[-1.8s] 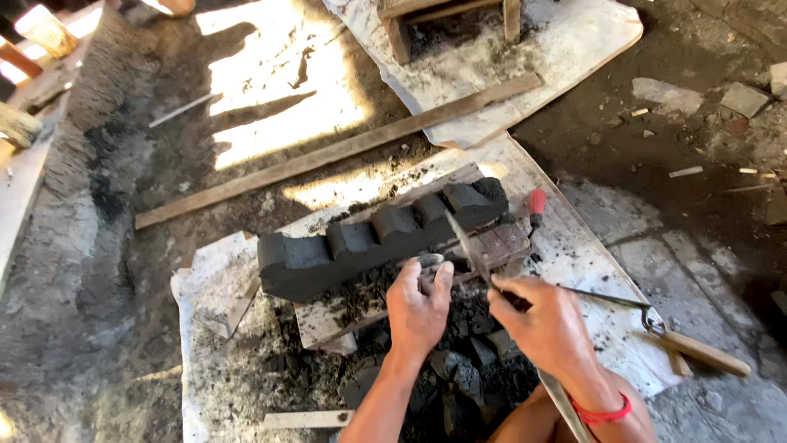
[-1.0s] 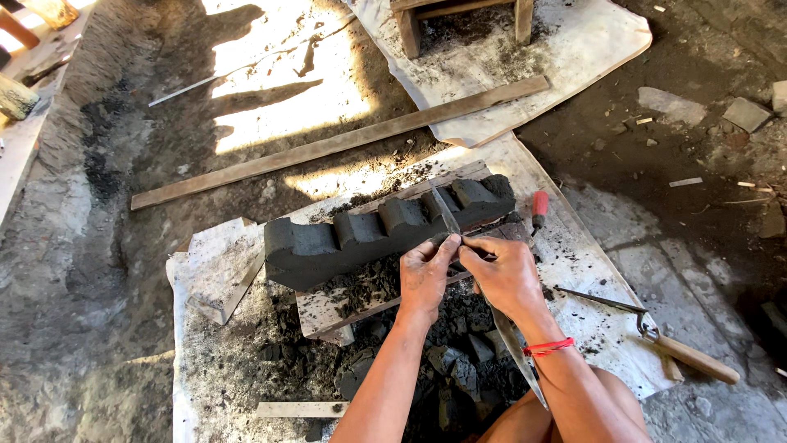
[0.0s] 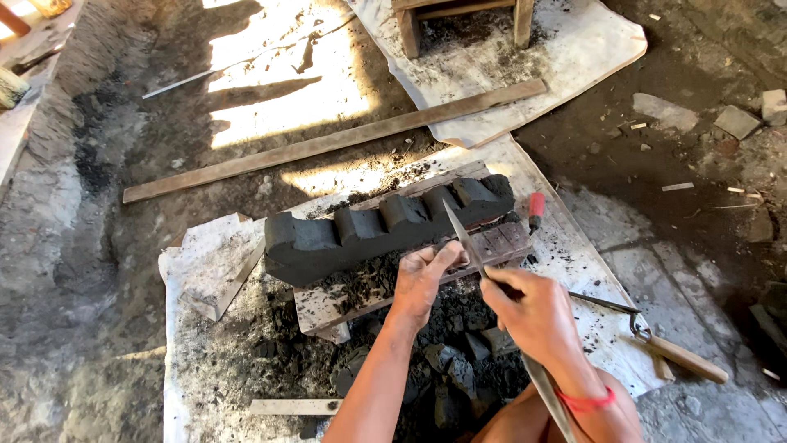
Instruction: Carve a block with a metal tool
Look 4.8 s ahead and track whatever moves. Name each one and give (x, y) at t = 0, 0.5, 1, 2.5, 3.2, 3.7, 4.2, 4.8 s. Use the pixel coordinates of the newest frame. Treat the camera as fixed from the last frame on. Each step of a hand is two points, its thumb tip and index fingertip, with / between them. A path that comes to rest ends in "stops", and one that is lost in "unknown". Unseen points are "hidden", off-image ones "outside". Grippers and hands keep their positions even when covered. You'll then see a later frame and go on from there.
long thin metal carving blade: (498, 289) (481, 293) (478, 301) (452, 304) (451, 313) (460, 325) (474, 342) (456, 312)
left hand: (458, 243)/(470, 250) (457, 233)/(459, 248) (453, 231)/(452, 255) (428, 249)/(432, 246) (427, 249)/(433, 256) (436, 247)/(446, 256) (449, 251)/(454, 260) (453, 244)/(451, 270)
right hand: (485, 289)/(484, 277) (453, 244)/(461, 238) (448, 251)/(451, 245) (446, 259)/(427, 254) (441, 262)/(429, 258) (434, 267)/(438, 260) (444, 288)/(448, 278) (448, 266)/(436, 261)

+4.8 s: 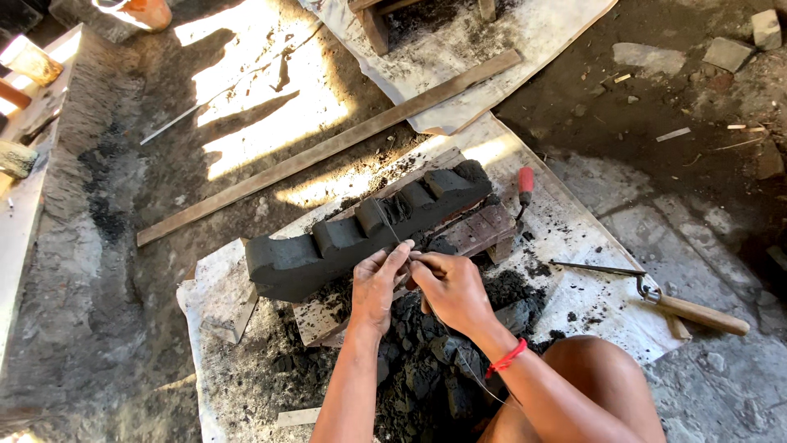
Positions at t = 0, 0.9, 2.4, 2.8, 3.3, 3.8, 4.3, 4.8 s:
long thin metal carving blade: (433, 308) (464, 339) (448, 307) (451, 303) (473, 336) (472, 335) (426, 306) (442, 306)
left hand: (414, 244)/(419, 268) (414, 251)/(430, 263) (421, 237)/(423, 236) (427, 242)/(420, 249) (432, 272)/(418, 255) (405, 252)/(421, 262) (410, 247)/(419, 259) (417, 247)/(425, 260)
right hand: (417, 265)/(408, 261) (451, 321)/(451, 305) (415, 254)/(421, 247) (419, 255)/(420, 249) (458, 326)/(455, 305) (460, 325)/(459, 312) (410, 265)/(405, 260) (420, 281)/(421, 269)

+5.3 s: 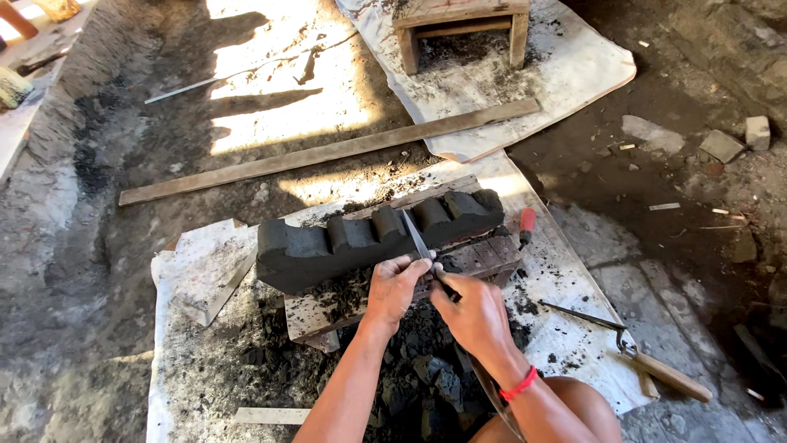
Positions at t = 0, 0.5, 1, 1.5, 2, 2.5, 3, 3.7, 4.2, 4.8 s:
long thin metal carving blade: (450, 320) (451, 314) (470, 322) (463, 315) (461, 313) (470, 315) (479, 338) (459, 332) (557, 442) outside
left hand: (430, 262)/(440, 267) (432, 256)/(435, 260) (436, 252)/(443, 265) (433, 250)/(436, 255) (432, 249)/(438, 252) (423, 245)/(435, 260) (438, 270)/(446, 274) (443, 258)/(445, 262) (466, 282)/(436, 260) (396, 289)/(355, 282)
right hand: (437, 294)/(435, 277) (433, 272)/(436, 269) (446, 297)/(452, 291) (437, 262)/(440, 254) (432, 268)/(435, 260) (442, 282)/(445, 272) (463, 316)/(463, 300) (448, 290)/(446, 288) (549, 391)/(535, 389) outside/(570, 439)

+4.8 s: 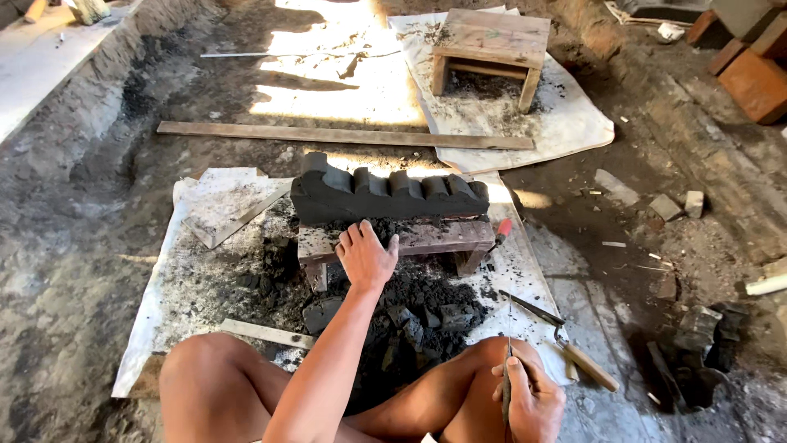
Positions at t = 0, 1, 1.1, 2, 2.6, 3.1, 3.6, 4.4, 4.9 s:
long thin metal carving blade: (507, 391) (507, 286) (506, 279) (500, 253) (493, 251) (493, 279) (468, 256) (471, 257) (466, 262)
left hand: (396, 235)/(364, 223) (483, 223)/(480, 240) (489, 223)/(487, 241) (461, 202)/(465, 188) (457, 205)/(460, 190) (470, 229)/(460, 235) (466, 206)/(461, 219) (461, 206)/(460, 214) (469, 192)/(470, 190)
right hand: (516, 360)/(505, 356) (497, 271)/(487, 275) (503, 249)/(495, 246) (490, 219)/(485, 212) (471, 208)/(471, 203) (486, 262)/(486, 255) (466, 226)/(456, 223) (459, 218)/(458, 216) (455, 225)/(454, 226)

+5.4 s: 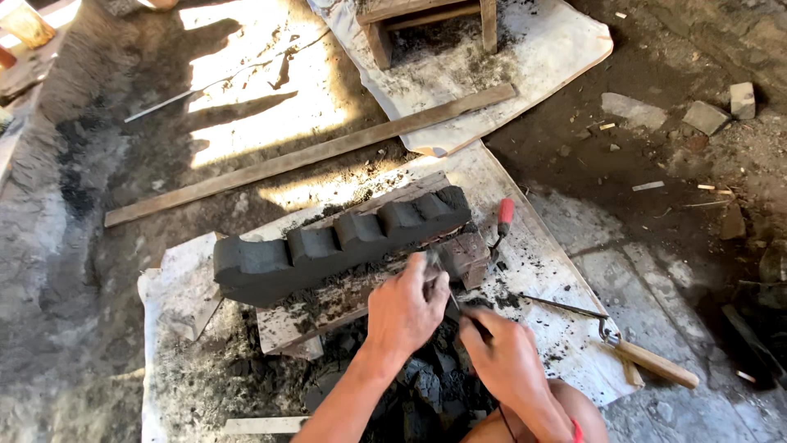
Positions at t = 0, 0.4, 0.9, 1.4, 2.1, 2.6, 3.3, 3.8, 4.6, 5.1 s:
long thin metal carving blade: (477, 342) (496, 321) (485, 301) (479, 297) (510, 322) (475, 302) (468, 304) (477, 330) (437, 315) (440, 317)
left hand: (437, 274)/(433, 251) (441, 240)/(453, 250) (454, 241)/(453, 247) (450, 235)/(448, 238) (446, 247)/(453, 250) (442, 234)/(443, 239) (435, 233)/(439, 237) (423, 254)/(431, 259) (413, 246)/(422, 251) (414, 249)/(424, 250)
right hand: (461, 323)/(454, 313) (475, 292)/(468, 290) (468, 255)/(459, 246) (459, 252)/(452, 242) (493, 300)/(489, 295) (453, 253)/(448, 248) (431, 260)/(433, 249) (459, 314)/(465, 298) (424, 268)/(411, 261) (422, 271)/(420, 266)

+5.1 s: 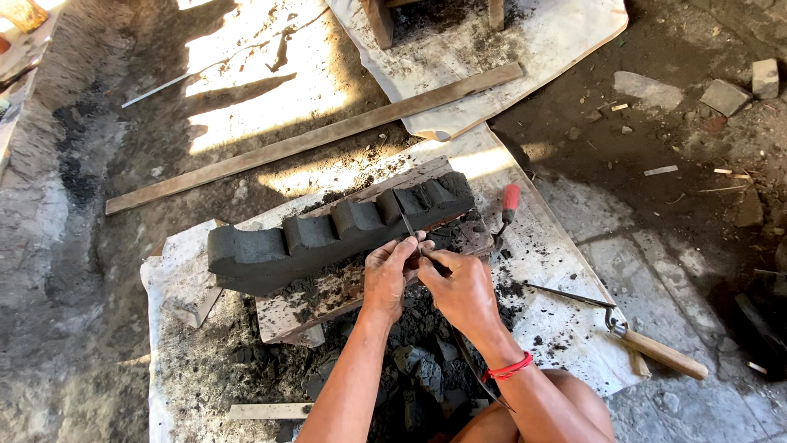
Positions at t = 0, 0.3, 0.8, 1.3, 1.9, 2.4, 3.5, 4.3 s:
long thin metal carving blade: (443, 308) (449, 308) (458, 311) (464, 320) (492, 315) (475, 294) (446, 299) (443, 308)
left hand: (416, 237)/(426, 238) (421, 234)/(430, 233) (428, 233)/(424, 234) (424, 243)/(424, 209) (430, 228)/(446, 240) (442, 225)/(444, 228) (425, 233)/(430, 238) (414, 239)/(421, 231)
right hand: (424, 260)/(422, 255) (421, 261)/(424, 253) (435, 260)/(438, 250) (437, 266)/(439, 260) (469, 288)/(470, 272) (445, 244)/(448, 234) (436, 253)/(422, 252) (425, 255)/(413, 249)

